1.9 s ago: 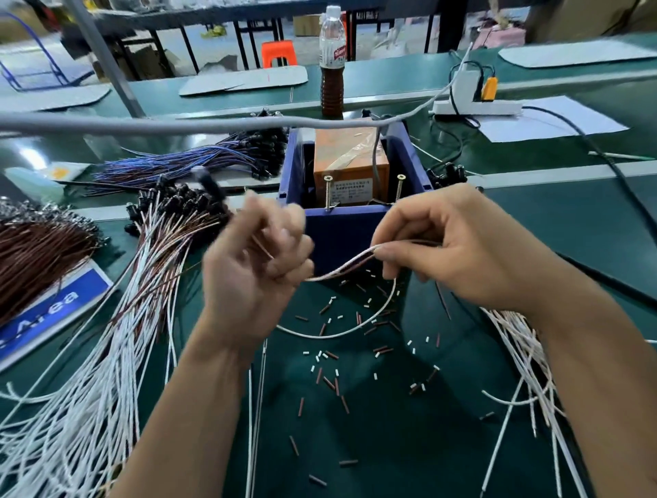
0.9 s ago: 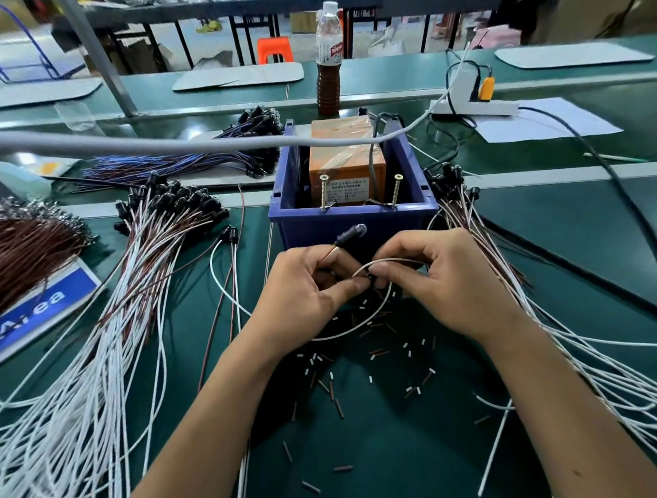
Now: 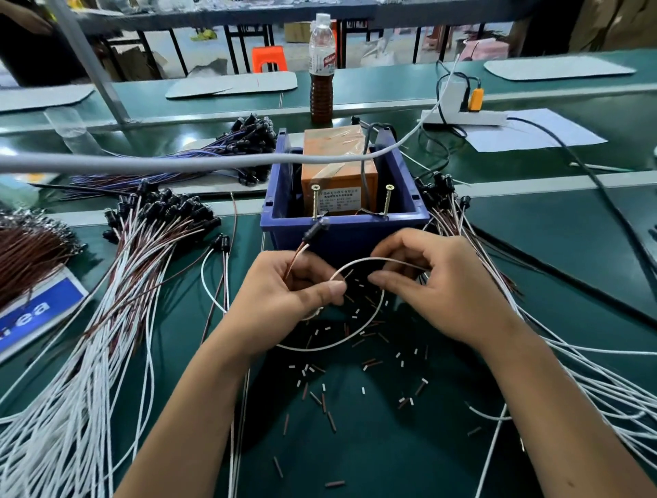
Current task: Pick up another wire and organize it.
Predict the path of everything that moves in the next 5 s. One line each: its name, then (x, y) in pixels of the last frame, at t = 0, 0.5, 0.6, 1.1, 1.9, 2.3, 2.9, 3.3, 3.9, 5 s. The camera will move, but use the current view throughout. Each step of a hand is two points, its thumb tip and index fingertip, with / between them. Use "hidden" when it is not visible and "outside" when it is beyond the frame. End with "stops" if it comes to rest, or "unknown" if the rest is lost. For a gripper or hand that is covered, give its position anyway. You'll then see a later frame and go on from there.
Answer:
white and brown wire with black bulb socket: (337, 273) (330, 276) (331, 279) (303, 276) (305, 287) (299, 285) (294, 285) (289, 287) (282, 278) (304, 296)
left hand: (345, 287)/(342, 290) (369, 293)/(366, 259) (377, 297)/(374, 249) (352, 276)/(353, 229) (368, 283)/(371, 264) (364, 281)/(363, 271) (367, 281)/(356, 274) (363, 276)/(358, 273) (344, 271)/(341, 262) (371, 301)/(361, 248)
right hand: (371, 275)/(377, 266) (373, 253)/(366, 275) (368, 255)/(367, 280) (389, 245)/(388, 258) (364, 260)/(359, 277) (362, 255)/(359, 282) (366, 243)/(358, 269) (375, 236)/(361, 264) (363, 241)/(354, 249) (384, 249)/(372, 239)

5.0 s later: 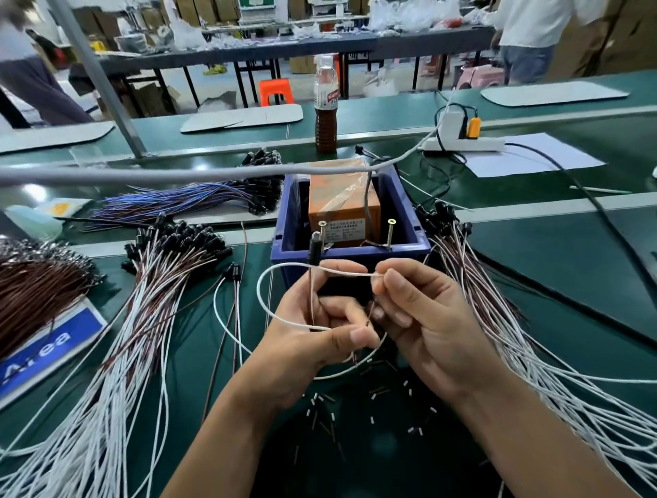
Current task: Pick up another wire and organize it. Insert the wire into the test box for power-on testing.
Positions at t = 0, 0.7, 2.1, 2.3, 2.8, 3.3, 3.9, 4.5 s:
white and brown wire with black bulb socket: (313, 328) (336, 310) (350, 330) (350, 332) (348, 340) (346, 342) (353, 346) (437, 275)
left hand: (377, 333)/(366, 279) (374, 349)/(368, 315) (325, 256)/(321, 256) (324, 254)/(323, 253) (324, 256)/(324, 255) (323, 260)/(322, 256) (313, 262)/(322, 269) (480, 189)/(548, 216)
right hand: (388, 281)/(376, 272) (470, 231)/(461, 226) (432, 235)/(429, 234) (419, 233)/(417, 232) (410, 243)/(407, 235) (407, 251)/(405, 244) (428, 246)/(427, 242) (612, 195)/(588, 179)

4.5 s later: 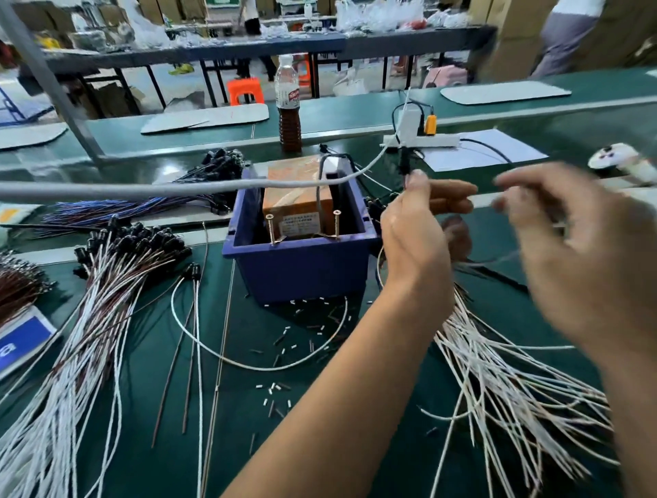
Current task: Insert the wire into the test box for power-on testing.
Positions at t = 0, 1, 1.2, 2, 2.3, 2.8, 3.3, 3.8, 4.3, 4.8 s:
white and brown wire with black bulb socket: (382, 262) (438, 304) (448, 304) hidden hidden hidden hidden hidden hidden hidden
white and brown wire with black bulb socket: (198, 359) (198, 359) (198, 359) (198, 359) (198, 359) (205, 379) (241, 314) (253, 297) (259, 302) (296, 294)
left hand: (416, 179)/(473, 202) (407, 225)/(392, 222) (430, 234)/(413, 222) (391, 283)/(396, 291) (257, 316)/(278, 321) (198, 286)/(177, 300) (116, 202)/(95, 222) (177, 236)/(165, 257) (224, 262)/(220, 282) (304, 309)/(304, 289)
right hand: (518, 180)/(504, 167) (436, 310)/(466, 312) (443, 296)/(474, 307) (381, 294)/(380, 282) (275, 328)/(280, 321) (194, 328)/(202, 311) (204, 273)/(198, 298) (303, 271)/(302, 279) (322, 278)/(316, 286) (323, 283)/(320, 290)

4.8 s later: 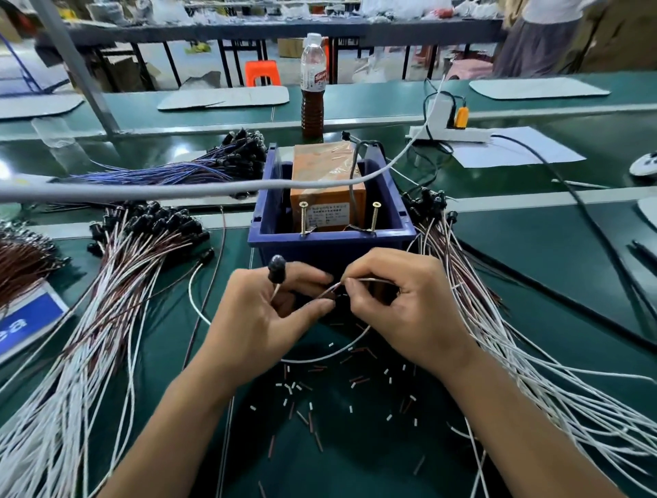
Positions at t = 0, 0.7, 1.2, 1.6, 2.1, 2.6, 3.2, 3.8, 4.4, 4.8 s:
white and brown wire with black bulb socket: (328, 291) (337, 290) (330, 290) (306, 277) (311, 297) (278, 277) (318, 287) (306, 283) (321, 290) (297, 278)
left hand: (330, 306)/(332, 285) (328, 306)/(329, 304) (320, 306)/(322, 303) (308, 297)/(299, 292) (324, 318)/(334, 268) (277, 276)/(300, 235) (341, 309)/(327, 295) (320, 294)/(306, 288) (341, 310)/(323, 310) (317, 296)/(302, 300)
right hand: (352, 280)/(350, 287) (341, 285)/(344, 289) (341, 287)/(343, 292) (350, 282)/(360, 282) (356, 274)/(349, 284) (371, 267)/(368, 286) (341, 287)/(342, 295) (350, 273)/(344, 287) (342, 279)/(338, 294) (356, 268)/(355, 281)

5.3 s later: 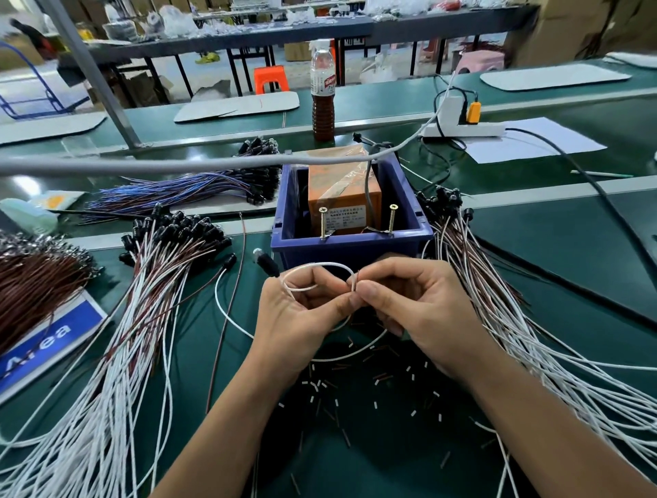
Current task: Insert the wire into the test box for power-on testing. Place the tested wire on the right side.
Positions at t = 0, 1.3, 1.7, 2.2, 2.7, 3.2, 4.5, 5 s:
white and brown wire with black bulb socket: (339, 287) (331, 316) (351, 295) (354, 296) (350, 302) (352, 301) (347, 298) (376, 285)
left hand: (365, 297)/(350, 300) (313, 255)/(297, 248) (318, 228)/(320, 243) (323, 238)/(326, 245) (320, 248)/(326, 240) (322, 250)/(331, 238) (319, 254)/(325, 239) (312, 247)/(343, 243)
right hand: (360, 286)/(353, 285) (396, 250)/(391, 261) (400, 239)/(398, 245) (403, 232)/(400, 237) (397, 234)/(393, 240) (395, 233)/(400, 241) (394, 233)/(392, 237) (430, 239)/(427, 244)

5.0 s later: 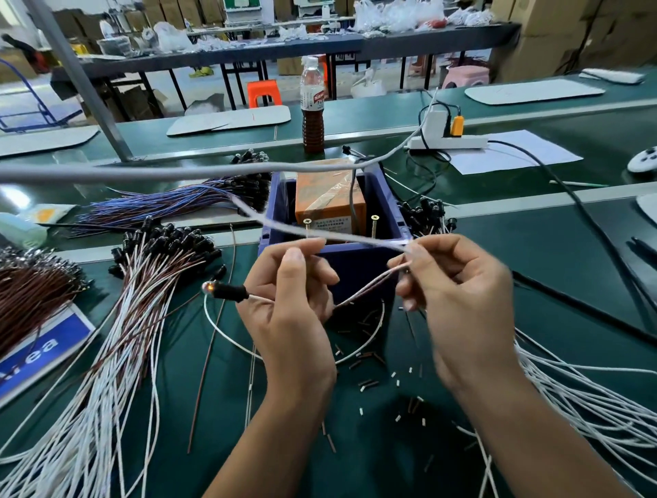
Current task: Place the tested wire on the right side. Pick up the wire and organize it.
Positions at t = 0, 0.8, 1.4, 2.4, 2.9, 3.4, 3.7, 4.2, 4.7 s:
white and brown wire with black bulb socket: (359, 293) (499, 280) (475, 283) hidden hidden hidden hidden hidden hidden
white and brown wire with black bulb socket: (239, 346) (239, 346) (239, 346) (239, 346) (227, 336) (203, 280) (211, 246) (286, 306) (327, 303)
left hand: (297, 257)/(326, 253) (468, 234)/(490, 238) (428, 182)/(424, 201) (438, 284)/(452, 289) (221, 289)/(198, 292) unknown
right hand: (411, 248)/(407, 253) (480, 284)/(493, 263) (496, 311)/(524, 334) (379, 336)/(392, 340) (240, 347)/(244, 335) (191, 284)/(221, 275) (250, 253)/(245, 262) (328, 287)/(333, 290) (343, 285)/(345, 278)

